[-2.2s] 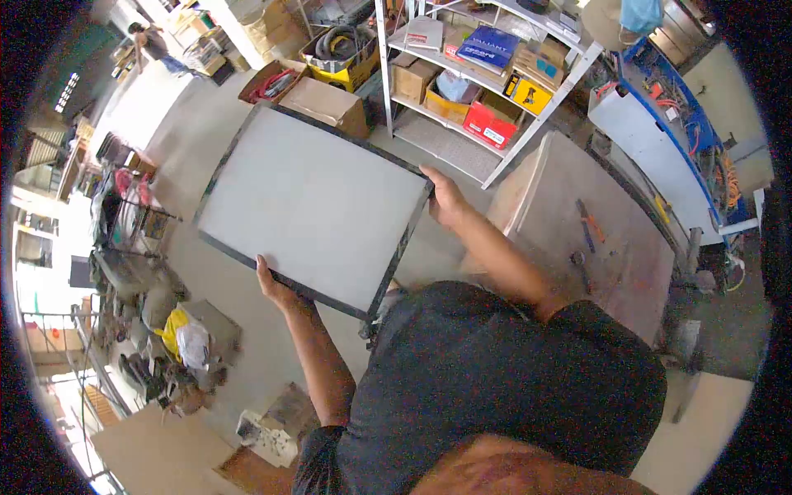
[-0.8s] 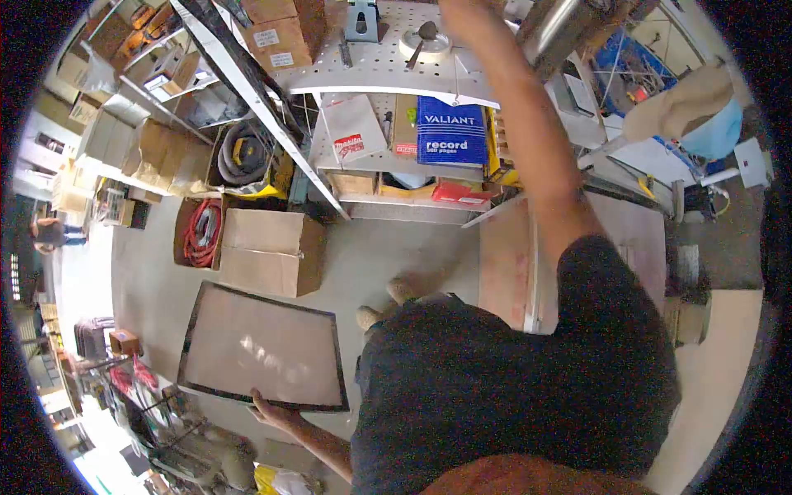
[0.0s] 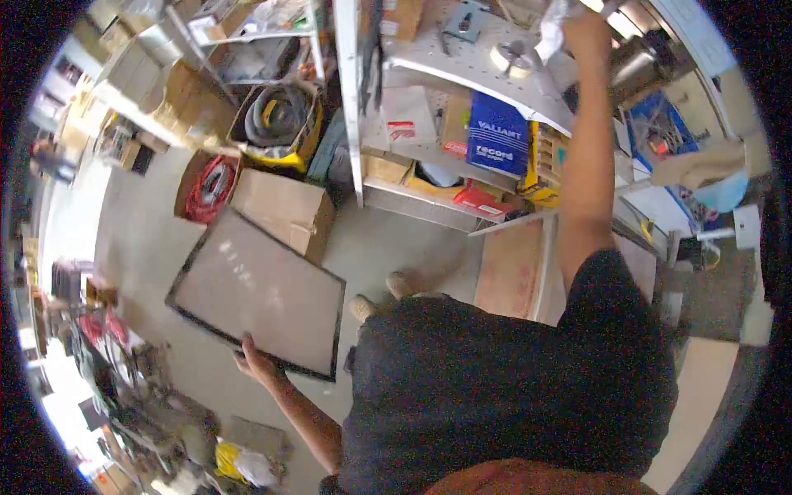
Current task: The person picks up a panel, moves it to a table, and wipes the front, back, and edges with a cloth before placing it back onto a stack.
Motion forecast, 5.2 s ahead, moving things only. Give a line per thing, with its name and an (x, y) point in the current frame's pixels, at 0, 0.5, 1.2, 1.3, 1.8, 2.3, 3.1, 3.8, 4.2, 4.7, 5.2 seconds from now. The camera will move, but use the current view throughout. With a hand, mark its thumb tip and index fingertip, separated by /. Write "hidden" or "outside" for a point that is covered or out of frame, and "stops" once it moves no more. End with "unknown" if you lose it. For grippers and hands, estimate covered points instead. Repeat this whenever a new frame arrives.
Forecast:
black-framed white panel: (260, 295) (256, 268) (238, 280) (235, 279) (214, 249) (164, 219) (207, 271) (218, 264) (215, 273) (202, 276) (186, 256)
white cloth: (553, 27) (230, 245) (150, 221) (135, 247) (227, 155) (283, 143) (124, 135) (146, 206) (124, 233) (202, 37) (274, 117)
left hand: (247, 334)/(243, 331) (226, 304)/(226, 290) (230, 314)/(220, 303) (226, 317)/(214, 304) (210, 316)/(198, 301) (167, 343)/(158, 329) (198, 346)/(187, 331) (204, 354)/(198, 338) (207, 372)/(200, 351) (207, 373)/(194, 357) (186, 365)/(180, 348)
right hand: (567, 22)/(574, 14) (241, 276)/(213, 251) (153, 248)/(133, 223) (145, 272)/(122, 249) (227, 168)/(235, 151) (257, 159)/(263, 121) (124, 150)/(133, 132) (167, 294)/(135, 264) (150, 279)/(111, 216) (207, 73)/(217, 49) (279, 142)/(281, 125)

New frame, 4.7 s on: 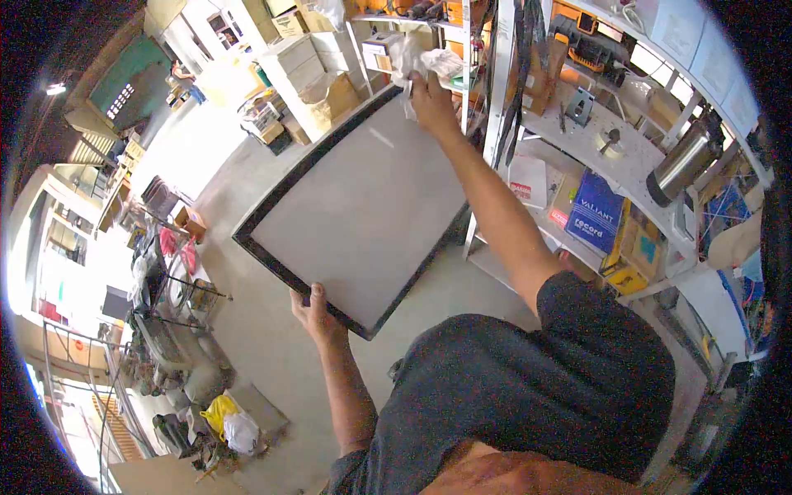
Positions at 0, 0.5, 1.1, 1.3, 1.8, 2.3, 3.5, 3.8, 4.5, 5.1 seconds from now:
black-framed white panel: (356, 213) (339, 202) (361, 193) (357, 201) (362, 211) (353, 219) (392, 237) (400, 207) (386, 251) (378, 276)
white cloth: (411, 59) (436, 145) (345, 165) (356, 145) (408, 106) (447, 144) (487, 261) (480, 229) (460, 147) (444, 228)
left hand: (316, 282)/(305, 271) (295, 273)/(292, 264) (299, 264)/(308, 251) (305, 261)/(307, 251) (308, 262)/(311, 252) (294, 275)/(301, 267) (324, 292)/(322, 282) (283, 299)/(298, 263) unknown
right hand: (410, 85)/(417, 72) (437, 160)/(440, 149) (356, 174)/(347, 144) (345, 174)/(343, 129) (363, 143)/(375, 102) (418, 129)/(420, 132) (496, 226)/(484, 222) (492, 158)/(477, 163) (444, 191)/(432, 164) (429, 253)/(423, 240)

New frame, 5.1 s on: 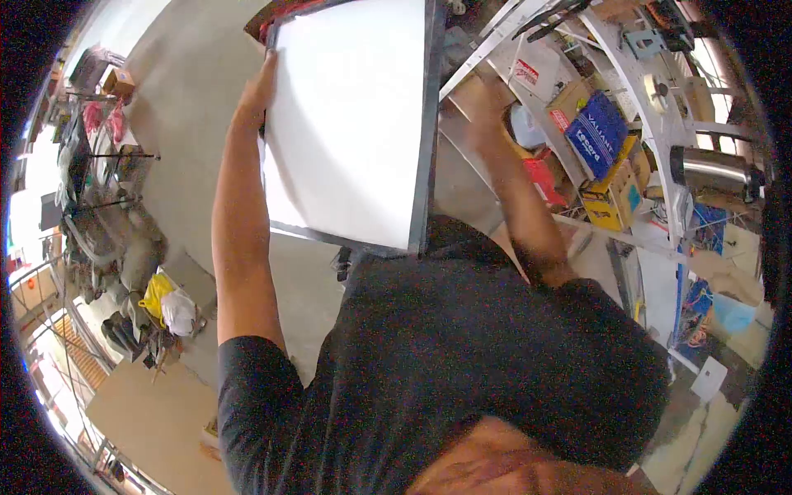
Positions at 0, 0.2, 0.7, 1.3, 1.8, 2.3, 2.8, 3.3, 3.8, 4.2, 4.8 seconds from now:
black-framed white panel: (335, 130) (329, 139) (331, 189) (324, 221) (327, 221) (315, 217) (259, 309) (221, 443) (231, 445) (248, 444) (273, 487)
white cloth: (415, 81) (400, 107) (376, 152) (376, 152) (378, 132) (315, 179) (183, 182) (113, 314) (212, 373) (217, 387) (249, 467)
right hand: (423, 115)/(415, 94) (398, 112)/(381, 130) (362, 169)/(367, 177) (384, 153)/(392, 152) (385, 138)/(385, 137) (322, 181)/(322, 157) (180, 200)/(173, 191) (108, 334)/(102, 327) (197, 397)/(207, 381) (208, 410)/(209, 398) (255, 476)/(244, 479)

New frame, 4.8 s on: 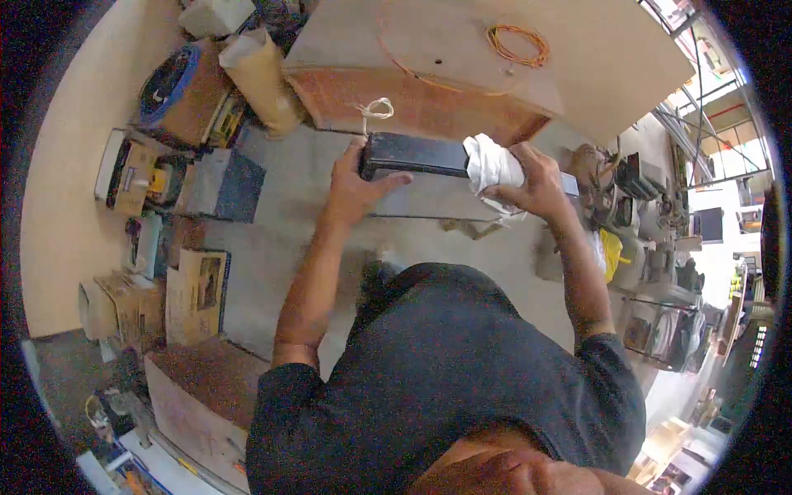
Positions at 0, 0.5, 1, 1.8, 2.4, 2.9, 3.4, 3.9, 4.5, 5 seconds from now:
black-framed white panel: (445, 177) (381, 21) outside (388, 2) (389, 3) outside outside outside outside outside
white cloth: (494, 171) (417, 26) (418, 4) (463, 30) (455, 36) (447, 29) outside outside outside outside
left hand: (410, 176)/(385, 143) (392, 8)/outside outside outside outside outside outside outside outside outside
right hand: (490, 191)/(509, 153) (414, 25)/(430, 10) outside (458, 19)/(464, 21) (460, 19)/(452, 19) (454, 12)/(459, 16) outside outside outside outside

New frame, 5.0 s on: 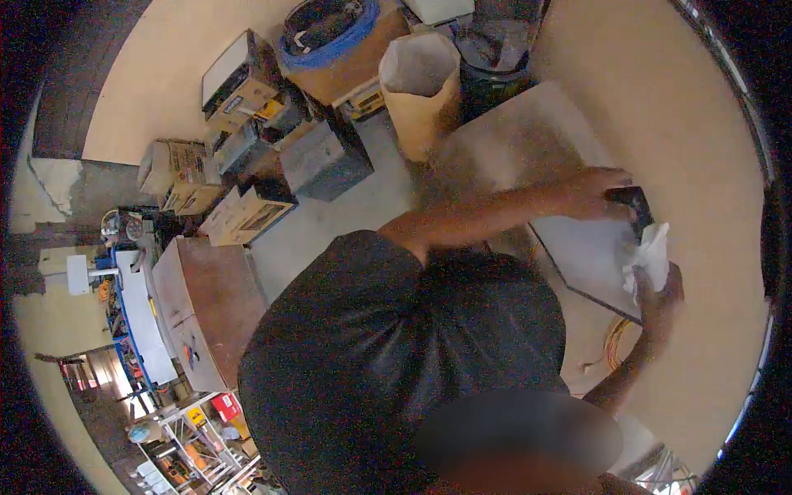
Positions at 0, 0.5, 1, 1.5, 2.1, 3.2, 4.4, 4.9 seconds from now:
black-framed white panel: (600, 247) (627, 274) (646, 294) (644, 313) (638, 346) (642, 264) (665, 298) (682, 306)
white cloth: (648, 260) (702, 296) (692, 369) (683, 375) (646, 405) (670, 338) (663, 373) (663, 373)
left hand: (626, 209)/(620, 177) (664, 236)/(661, 220) (665, 238)/(671, 224) (682, 260)/(682, 245) (693, 308)/(690, 297) (685, 221)/(677, 215) (683, 260)/(691, 247) (667, 295)/(688, 291)
right hand: (643, 269)/(668, 262) (656, 295)/(682, 279) (672, 360)/(676, 354) (656, 362)/(654, 356) (627, 398)/(625, 388) (627, 316)/(637, 312) (632, 314)/(630, 311) (631, 325)/(628, 319)

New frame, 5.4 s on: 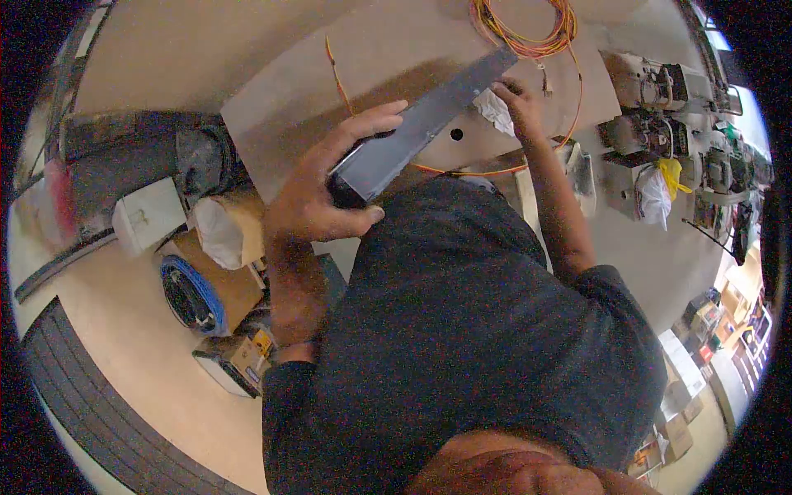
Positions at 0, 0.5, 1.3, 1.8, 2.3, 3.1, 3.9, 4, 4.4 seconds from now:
black-framed white panel: (421, 126) (420, 146) (423, 160) (395, 135) (454, 91) (455, 80) (345, 116) (342, 121) (339, 122)
left hand: (376, 212)/(401, 122) (391, 233)/(403, 142) (410, 231)/(416, 145) (391, 82)/(367, 46) outside (409, 86)/(374, 52) (344, 123)/(310, 99) (344, 129)/(312, 108) (342, 130)/(315, 109)
right hand: (495, 85)/(495, 80) (497, 104)/(502, 93) (455, 163)/(449, 156) (428, 148)/(436, 100) (451, 73)/(452, 29) (513, 111)/(531, 70) (406, 90)/(420, 49) (403, 92)/(413, 51) (416, 85)/(418, 44)

